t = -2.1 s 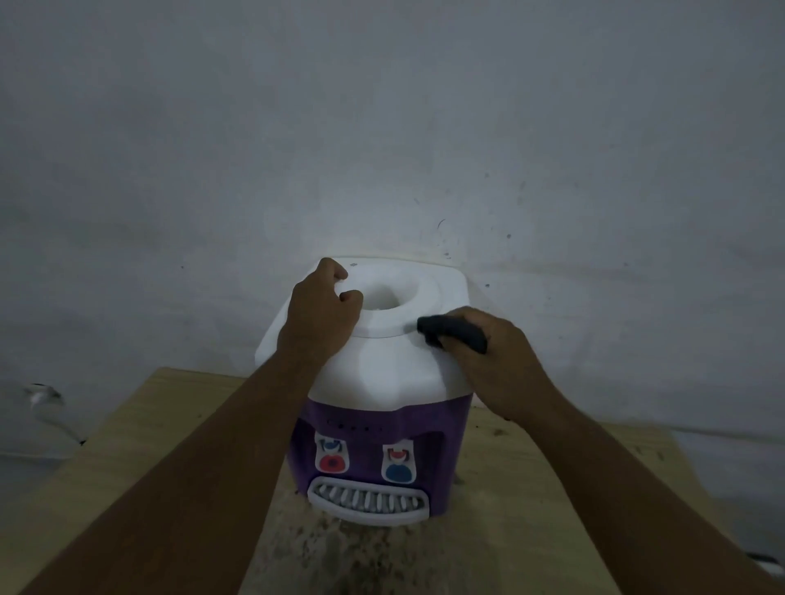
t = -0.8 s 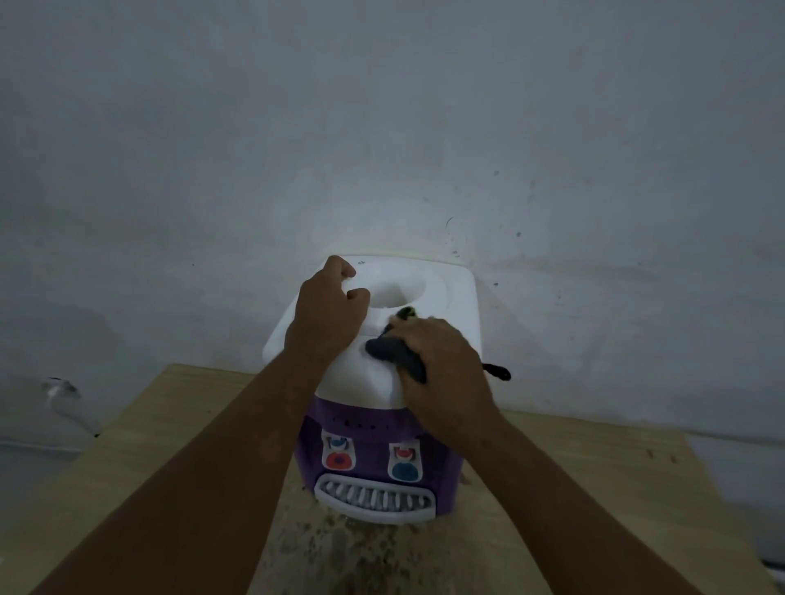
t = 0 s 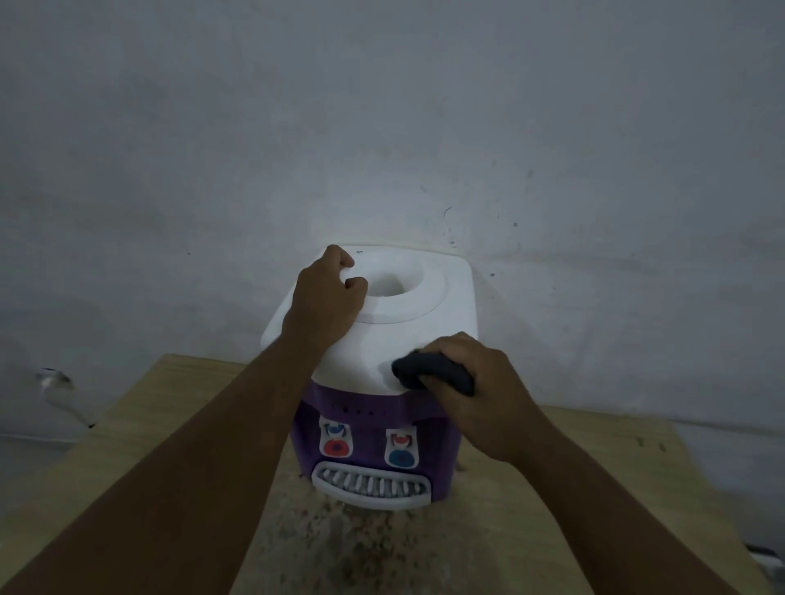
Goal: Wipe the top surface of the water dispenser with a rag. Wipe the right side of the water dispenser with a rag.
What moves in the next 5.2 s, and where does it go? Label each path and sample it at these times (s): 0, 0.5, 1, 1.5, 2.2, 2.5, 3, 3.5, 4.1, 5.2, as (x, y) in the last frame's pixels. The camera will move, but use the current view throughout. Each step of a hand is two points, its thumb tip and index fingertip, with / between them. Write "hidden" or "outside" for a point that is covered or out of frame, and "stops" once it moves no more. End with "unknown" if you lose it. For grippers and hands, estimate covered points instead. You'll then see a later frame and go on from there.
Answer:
dark rag: (430, 369) (436, 366) (445, 287) (439, 351) (466, 297) (490, 325) (491, 306) (480, 283) (469, 258) (481, 299)
left hand: (351, 279)/(350, 265) (350, 273)/(350, 264) (359, 263)/(354, 276) (375, 263)/(358, 288) (432, 287)/(413, 286) (434, 292)/(418, 304) (455, 265)/(434, 276) (446, 245)/(427, 268) (443, 234)/(436, 255) (458, 268)/(448, 274)
right hand: (422, 369)/(407, 359) (429, 366)/(412, 352) (450, 288)/(447, 289) (432, 354)/(430, 351) (462, 300)/(461, 301) (486, 324)/(475, 337) (482, 303)/(484, 310) (470, 285)/(472, 283) (469, 264)/(472, 269) (479, 297)/(469, 308)

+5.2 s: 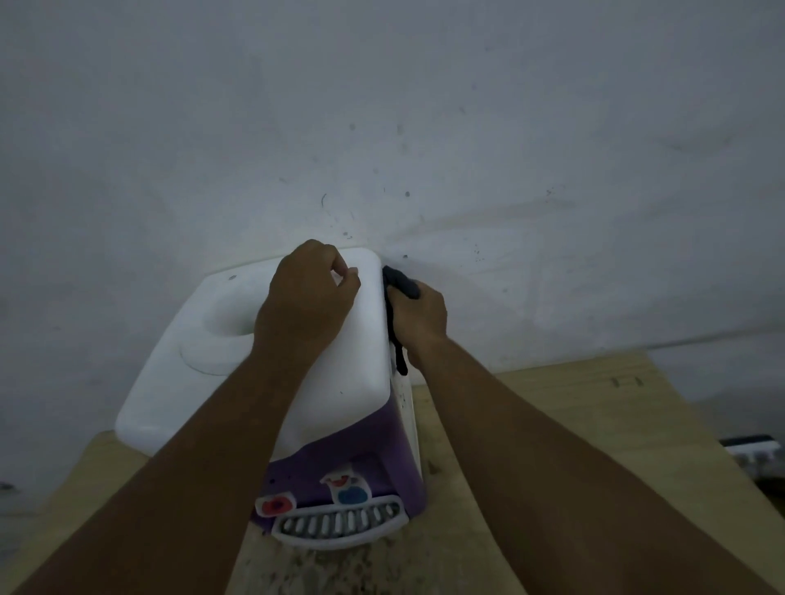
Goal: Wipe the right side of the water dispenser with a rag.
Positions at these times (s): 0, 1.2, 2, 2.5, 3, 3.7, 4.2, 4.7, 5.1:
dark rag: (396, 288) (354, 380) (399, 318) (410, 393) (402, 332) (403, 367) (400, 337) (413, 405) (402, 352)
left hand: (347, 266)/(338, 276) (347, 263)/(343, 268) (369, 275)/(350, 279) (374, 282)/(350, 278) stops
right hand: (393, 287)/(386, 303) (368, 399)/(341, 386) (395, 318)/(383, 328) (404, 394)/(394, 400) (402, 330)/(399, 346) (409, 371)/(408, 388) (397, 336)/(399, 348) (416, 417)/(415, 425) (407, 361)/(397, 354)

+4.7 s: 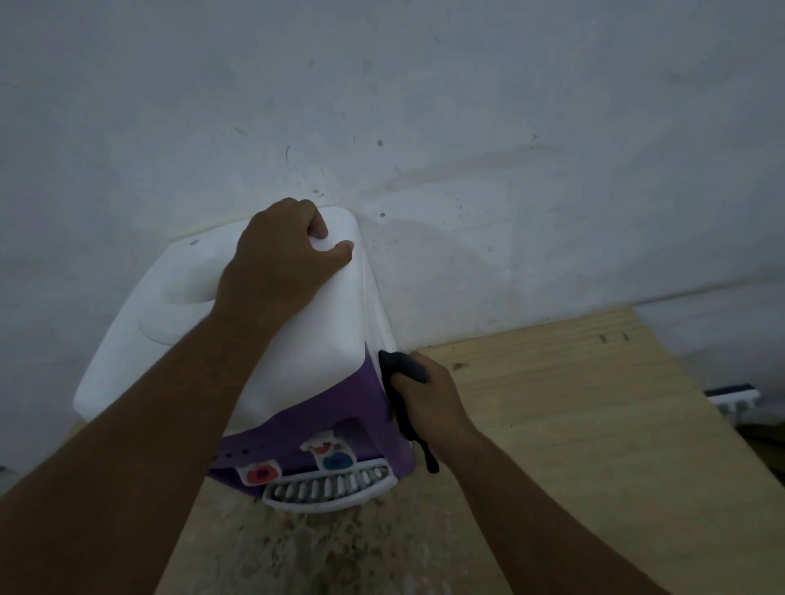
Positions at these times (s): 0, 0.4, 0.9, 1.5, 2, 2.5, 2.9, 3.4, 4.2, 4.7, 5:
dark rag: (396, 369) (383, 317) (394, 364) (395, 357) (398, 366) (393, 326) (395, 343) (397, 349) (398, 359) (397, 342) (396, 341)
left hand: (348, 242)/(322, 237) (347, 241)/(322, 238) (348, 240)/(329, 234) (360, 222)/(331, 227) stops
right hand: (399, 381)/(398, 390) (389, 325)/(378, 319) (389, 359)/(380, 373) (398, 355)/(391, 369) (395, 361)/(386, 362) (393, 328)/(388, 332) (397, 343)/(393, 351) (397, 349)/(392, 357) (394, 349)/(393, 357) (399, 342)/(396, 350) (393, 333)/(388, 334)

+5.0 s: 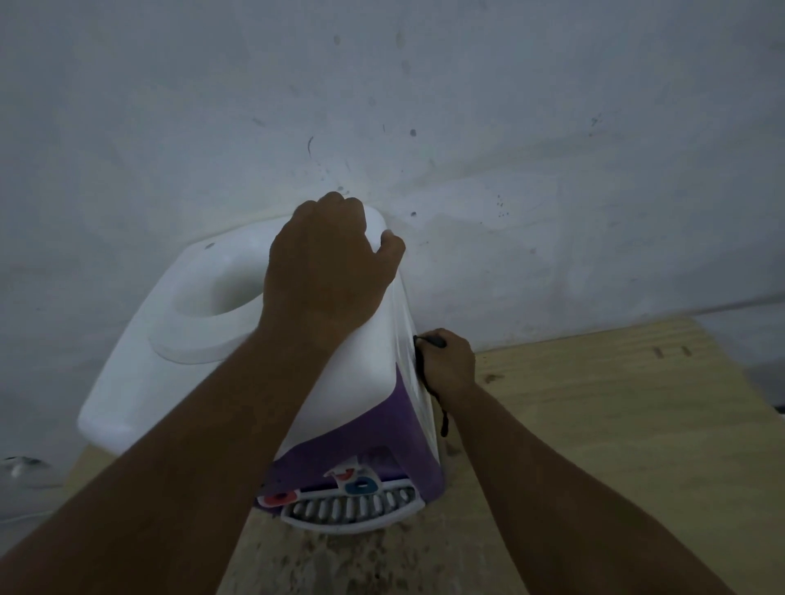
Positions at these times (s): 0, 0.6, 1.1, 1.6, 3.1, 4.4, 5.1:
dark rag: (424, 351) (424, 366) (417, 315) (418, 327) (444, 424) (418, 346) (417, 335)
right hand: (421, 342)/(415, 343) (423, 351)/(416, 357) (416, 299)/(417, 303) (414, 313)/(411, 319) (432, 416)/(425, 428) (422, 325)/(413, 323) (418, 320)/(409, 316)

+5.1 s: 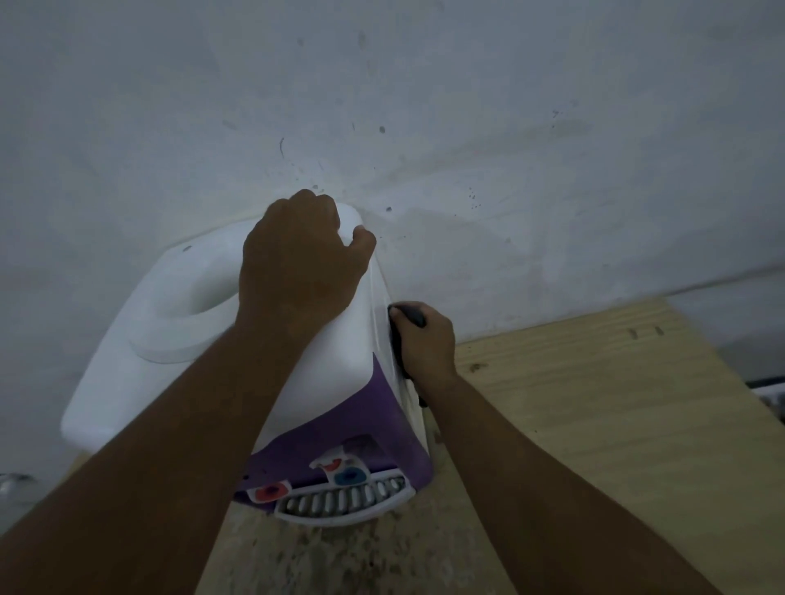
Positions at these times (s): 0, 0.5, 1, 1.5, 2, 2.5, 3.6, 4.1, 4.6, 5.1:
dark rag: (399, 328) (398, 316) (409, 345) (411, 345) (420, 403) (426, 418) (412, 374) (426, 423) (412, 388) (403, 365)
right hand: (399, 312)/(391, 309) (401, 307)/(392, 301) (412, 341)/(398, 336) (414, 348)/(401, 338) (428, 395)/(427, 409) (434, 412)/(423, 418) (412, 384)/(399, 358) (432, 418)/(422, 425) (412, 390)/(397, 368) (403, 359)/(393, 354)

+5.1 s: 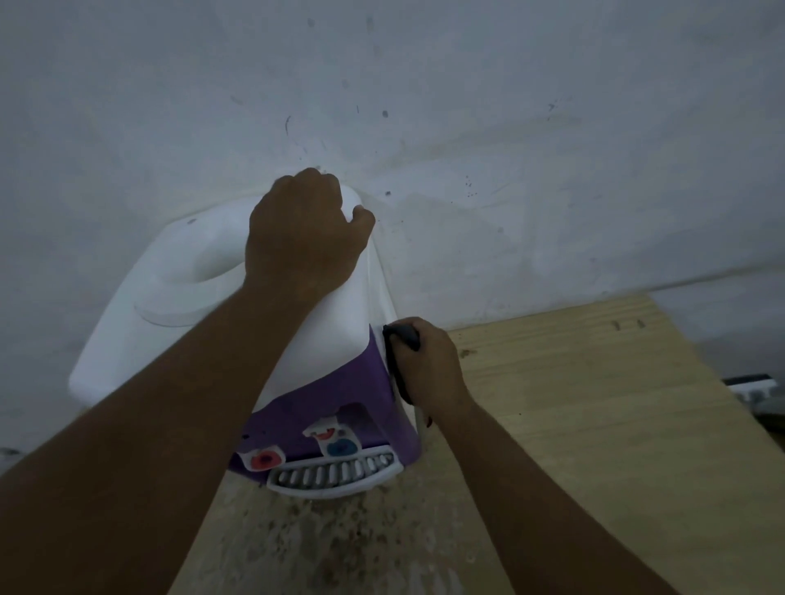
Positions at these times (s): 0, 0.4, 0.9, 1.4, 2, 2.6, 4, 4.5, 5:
dark rag: (396, 343) (404, 368) (402, 363) (396, 344) (395, 342) (394, 326) (391, 300) (396, 307) (395, 309)
right hand: (397, 338)/(387, 333) (403, 357)/(390, 355) (401, 350)/(392, 362) (401, 335)/(397, 346) (398, 330)/(405, 348) (396, 314)/(394, 328) (390, 286)/(390, 295) (390, 297)/(390, 305) (395, 291)/(395, 297)

